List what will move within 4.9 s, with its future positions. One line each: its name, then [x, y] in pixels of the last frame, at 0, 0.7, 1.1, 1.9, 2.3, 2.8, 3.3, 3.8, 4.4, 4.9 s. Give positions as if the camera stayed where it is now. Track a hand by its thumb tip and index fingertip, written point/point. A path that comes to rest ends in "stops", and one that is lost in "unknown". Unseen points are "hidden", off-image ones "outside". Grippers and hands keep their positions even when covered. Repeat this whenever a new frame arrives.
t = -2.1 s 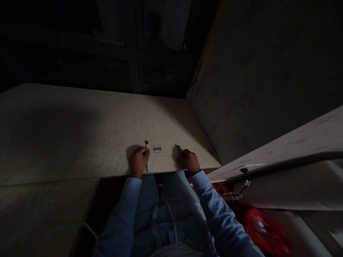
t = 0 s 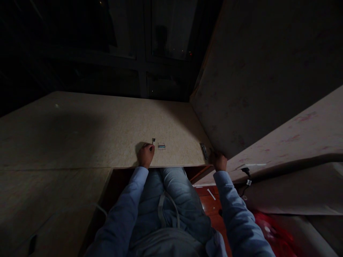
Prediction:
metal razor handle: [204, 151] [204, 151] [204, 150] [175, 149] [176, 149] [177, 148] [177, 148] [178, 148] [179, 149] [179, 150]
razor cartridge with blue-green strip: [161, 146] [161, 146] [161, 146] [161, 146] [162, 147] [164, 146] [152, 145] [149, 150] [165, 147] [162, 146]
left hand: [153, 147]/[155, 147] [153, 147]/[154, 146] [153, 146]/[155, 146] [158, 147]/[159, 145] [160, 148]/[162, 148] [162, 146]/[163, 148] [154, 146]/[152, 143] [150, 146]/[150, 145] [167, 148]/[165, 146] [156, 144]/[157, 147]
right hand: [213, 155]/[211, 154] [212, 156]/[211, 155] [206, 153]/[207, 152] [175, 155]/[175, 152] [176, 154]/[175, 152] [177, 154]/[176, 151] [177, 154]/[176, 151] [177, 154]/[176, 151] [179, 156]/[177, 151] [179, 156]/[178, 152]

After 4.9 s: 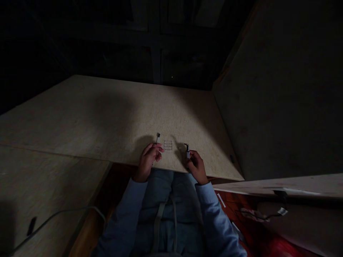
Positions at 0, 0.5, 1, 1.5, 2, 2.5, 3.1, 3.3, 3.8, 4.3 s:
metal razor handle: [188, 152] [186, 152] [188, 153] [178, 155] [178, 158] [182, 155] [177, 158] stops
razor cartridge with blue-green strip: [165, 148] [161, 146] [156, 145] [162, 149] [168, 152] [164, 153] [166, 155] [167, 155] [171, 155] [174, 157]
left hand: [158, 144]/[160, 146] [151, 139]/[155, 142] [157, 145]/[160, 144] [163, 151]/[165, 145] [163, 150]/[170, 149] [161, 154]/[166, 147] [167, 161]/[166, 152] [168, 163]/[168, 152] [171, 163]/[170, 151] [176, 165]/[174, 154]
right hand: [186, 160]/[185, 155] [186, 160]/[185, 154] [186, 159]/[185, 157] [166, 154]/[164, 151] [173, 155]/[166, 151] [175, 157]/[172, 146] [178, 163]/[176, 158] stops

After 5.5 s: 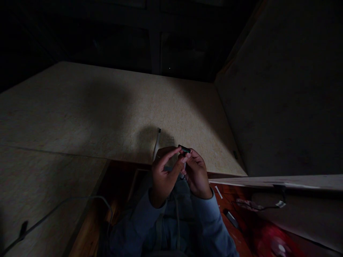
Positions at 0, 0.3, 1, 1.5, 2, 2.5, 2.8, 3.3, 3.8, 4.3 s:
metal razor handle: hidden [185, 161] [230, 146] [225, 147] [233, 146] stops
white toothbrush with dark bristles: [156, 144] [156, 144] [160, 139] [159, 139] [161, 140] [189, 148] [205, 149] [212, 144] [212, 148] [213, 151]
clear plastic cartridge case: [170, 141] [170, 141] [170, 141] [170, 141] [170, 141] [170, 141] [170, 141] [170, 141] [169, 140] [179, 142]
razor cartridge with blue-green strip: [184, 148] [184, 144] [223, 142] stops
left hand: [182, 158]/[181, 149] [173, 153]/[173, 147] [159, 146]/[157, 142] [158, 144]/[158, 145] [163, 141]/[160, 141] [187, 153]/[189, 151] [198, 160]/[197, 155] [191, 161]/[193, 158] [169, 146]/[168, 133] [176, 148]/[178, 134]
right hand: [186, 154]/[182, 155] [188, 153]/[184, 150] [223, 147]/[221, 146] [226, 146]/[225, 146] [200, 153]/[197, 152] [188, 149]/[184, 149] [203, 149]/[200, 150] [215, 147]/[212, 150] [211, 149]/[208, 150] [184, 147]/[186, 141]

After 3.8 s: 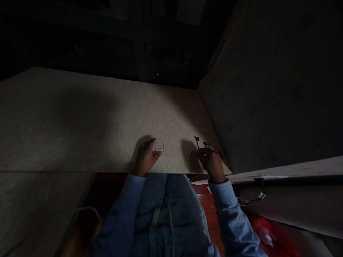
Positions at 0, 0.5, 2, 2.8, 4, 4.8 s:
clear plastic cartridge case: [159, 146] [169, 148] hidden hidden hidden hidden
left hand: [159, 153]/[157, 140] [166, 154]/[167, 140] [168, 153]/[170, 152] [165, 153]/[169, 152] stops
right hand: [199, 152]/[197, 153] [173, 153]/[175, 146] [217, 146]/[216, 148] [169, 155]/[166, 155] stops

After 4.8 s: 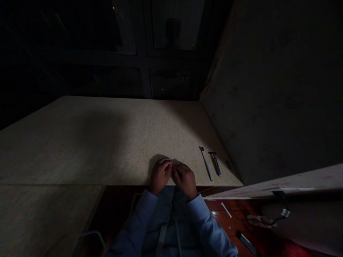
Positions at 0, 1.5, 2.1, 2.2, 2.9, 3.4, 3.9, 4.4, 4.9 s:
metal razor handle: [216, 164] [216, 164] [215, 158] [215, 159] [193, 160] [191, 156] [196, 156] [197, 160] [197, 160]
razor cartridge with blue-green strip: [212, 153] [212, 153] [212, 152] [212, 152] [189, 154] [188, 150] [194, 150] stops
right hand: [174, 169]/[171, 168] [181, 173]/[176, 172] [216, 161]/[214, 162] [214, 161]/[214, 163] [194, 165]/[194, 163] [193, 160]/[192, 159] [197, 159]/[196, 160] [219, 159]/[218, 156] [218, 158]/[218, 157]

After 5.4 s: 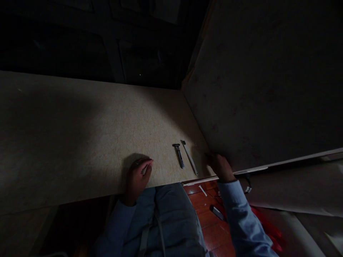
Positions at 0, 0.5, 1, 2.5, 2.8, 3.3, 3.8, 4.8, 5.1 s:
right hand: [210, 161]/[205, 160] [208, 153]/[202, 150] [205, 150]/[198, 147] [201, 147]/[197, 149] stops

